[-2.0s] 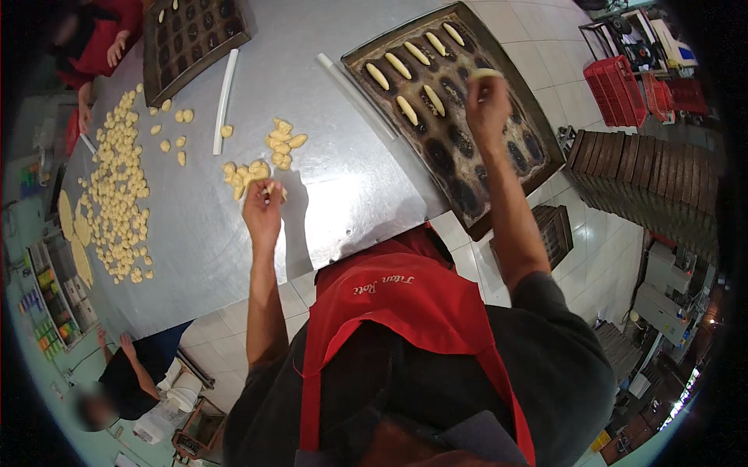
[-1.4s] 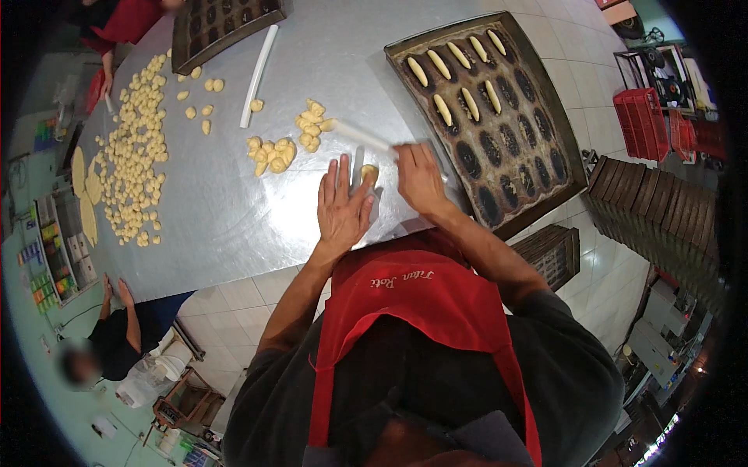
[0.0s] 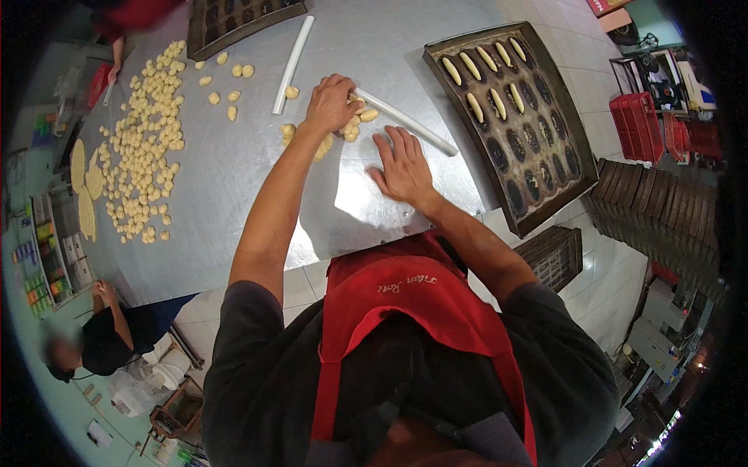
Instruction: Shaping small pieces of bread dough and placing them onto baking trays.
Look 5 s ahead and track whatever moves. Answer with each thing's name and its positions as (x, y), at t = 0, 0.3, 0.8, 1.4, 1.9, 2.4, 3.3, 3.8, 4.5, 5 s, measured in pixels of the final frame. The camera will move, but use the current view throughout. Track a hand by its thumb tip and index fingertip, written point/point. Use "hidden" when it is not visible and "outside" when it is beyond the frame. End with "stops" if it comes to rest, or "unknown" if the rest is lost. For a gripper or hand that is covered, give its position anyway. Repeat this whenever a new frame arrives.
white rolling pin: (404, 120) (404, 120) (404, 120) (404, 120) (400, 160) (408, 164) (440, 100) (440, 100) (440, 100) (438, 94)
small dough piece: hidden (401, 189) (539, 79) (530, 89) stops
small dough piece: (352, 98) (331, 61) (335, 144) (383, 178) (391, 171) (393, 173) (391, 186) (471, 129) (574, 63) (543, 84)
small dough piece: hidden hidden hidden hidden hidden hidden hidden hidden (339, 189) (395, 172)
left hand: (354, 100)/(352, 81) (345, 67)/(338, 49) (328, 138)/(327, 132) (387, 175)/(379, 172) (380, 163)/(367, 131) (380, 165)/(365, 135) (396, 213)/(391, 193) (339, 102)/(337, 85) (342, 185)/(340, 184) (389, 171)/(383, 159)
right hand: (375, 180)/(383, 146) (400, 199)/(401, 176) (536, 89)/(545, 77) (480, 95)/(488, 75) (418, 172)/(414, 161) (406, 167)/(397, 153) (389, 175)/(386, 168) (357, 167)/(359, 130) (570, 80)/(572, 74) (423, 108)/(427, 88)

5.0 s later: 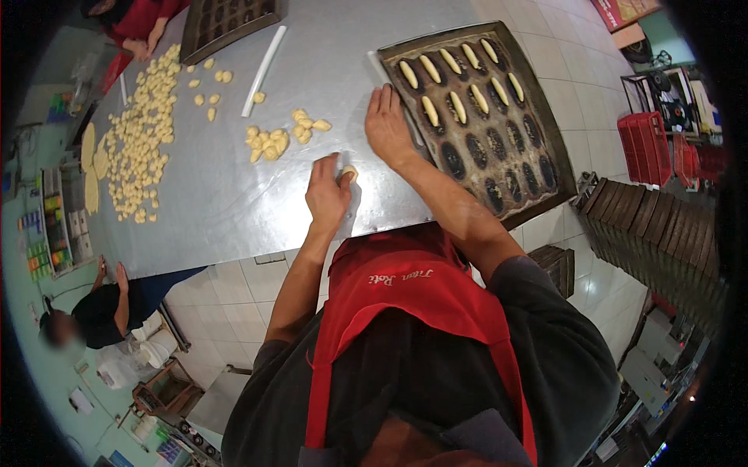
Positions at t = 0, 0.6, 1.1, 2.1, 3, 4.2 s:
white rolling pin: (395, 98) (380, 168) (361, 201) (373, 116) stops
small dough piece: (348, 174) (350, 176) (356, 177) hidden hidden (451, 154)
small dough piece: hidden hidden hidden (259, 131) (337, 167) (356, 181)
left hand: (342, 173)/(337, 161) (351, 203)/(351, 172) (349, 219)/(348, 188) (253, 133)/(250, 122) (342, 172)/(336, 156) (358, 213)/(356, 186)
right hand: (379, 112)/(382, 92) (380, 170)/(378, 154) (368, 201)/(371, 187) (317, 180)/(328, 143) (432, 162)/(440, 142) (365, 199)/(353, 177)

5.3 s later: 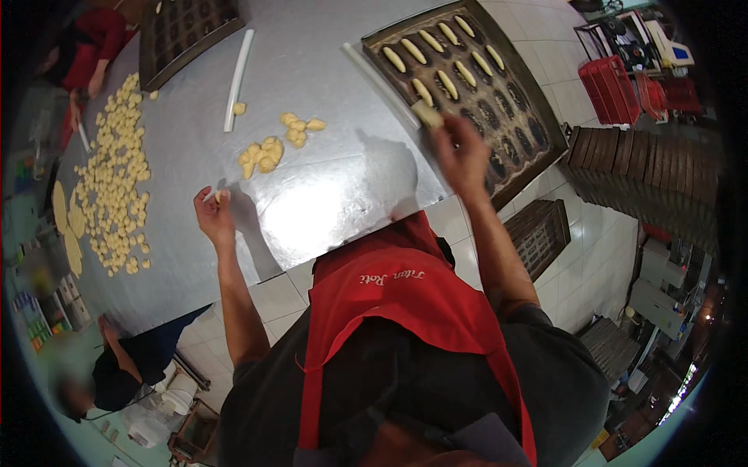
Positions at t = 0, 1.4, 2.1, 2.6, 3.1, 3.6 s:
white rolling pin: (382, 85) (365, 124) (334, 52) (334, 52) (334, 52) (373, 114)
small dough piece: (428, 114) (472, 123) stops
small dough piece: (219, 196) (358, 166) (362, 172) (365, 176) (431, 141) (490, 113)
small dough piece: hidden hidden (248, 162) (303, 210) (323, 187) (350, 172)
left hand: (223, 192)/(217, 191) (358, 177)/(347, 151) (273, 170)/(256, 162) (308, 207)/(300, 200) (326, 189)/(321, 180) (355, 194)/(351, 175)
right hand: (436, 132)/(442, 121) (379, 161)/(374, 147) (332, 202)/(328, 159) (383, 179)/(379, 167) (465, 116)/(472, 97) (380, 129)/(384, 115)

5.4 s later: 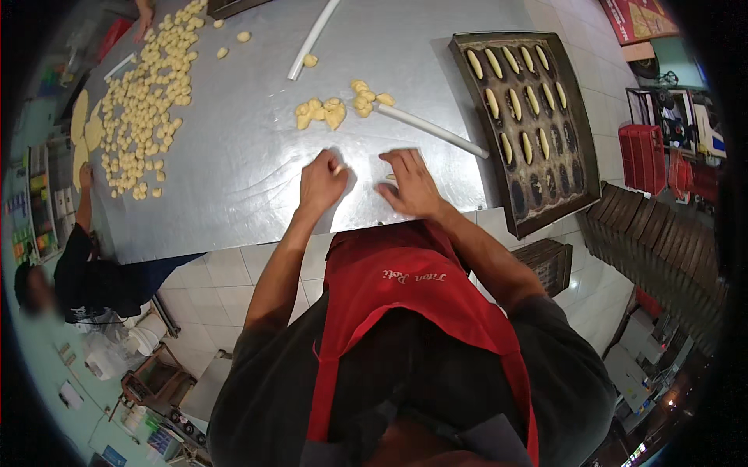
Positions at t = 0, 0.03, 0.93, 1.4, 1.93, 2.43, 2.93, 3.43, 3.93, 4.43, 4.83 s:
white rolling pin: (434, 130) (434, 130) (429, 127) (422, 153) (437, 133) (437, 133) (437, 133) (437, 133) (428, 170) (422, 141) (435, 69)
small dough piece: (393, 177) (396, 177) (558, 139) stops
small dough piece: (339, 169) (338, 176) (410, 162) (409, 155) (412, 167) (415, 171) (420, 175) (574, 135) stops
small dough piece: hidden hidden hidden hidden hidden (328, 117) (325, 168) (349, 171) (411, 161) (414, 164) (406, 174)
left hand: (342, 163)/(334, 158) (344, 178)/(338, 173) (406, 164)/(407, 142) (395, 151)/(387, 117) (408, 202)/(407, 173) (340, 127)/(335, 113) (331, 164)/(324, 157) (361, 169)/(354, 163) (405, 170)/(403, 138) (409, 180)/(409, 149) (406, 204)/(406, 186)
right hand: (381, 167)/(384, 144) (383, 175)/(385, 152) (438, 143)/(441, 124) (418, 170)/(421, 144) (424, 188)/(412, 165) (381, 187)/(389, 147) (431, 185)/(431, 175) (568, 140)/(579, 132) (427, 168)/(424, 151) (434, 160)/(434, 143) (416, 171)/(416, 172)

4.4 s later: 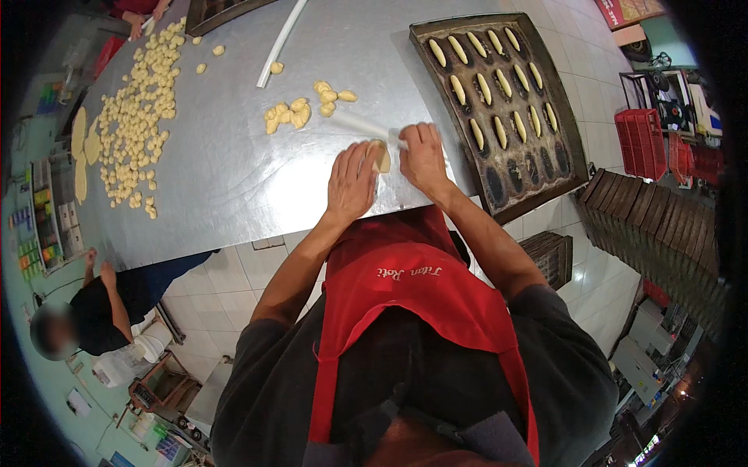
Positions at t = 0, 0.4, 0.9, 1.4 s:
white rolling pin: (386, 134) (390, 61) stops
small dough piece: (381, 158) (375, 168) (413, 160) (455, 153)
small dough piece: hidden hidden (333, 108) (325, 160)
left hand: (378, 174)/(375, 143) (377, 199)/(376, 180) (338, 109)/(327, 104) (335, 157)/(327, 146)
right hand: (404, 152)/(402, 136) (384, 165)/(385, 166) (349, 142)/(358, 114) (461, 174)/(468, 162)

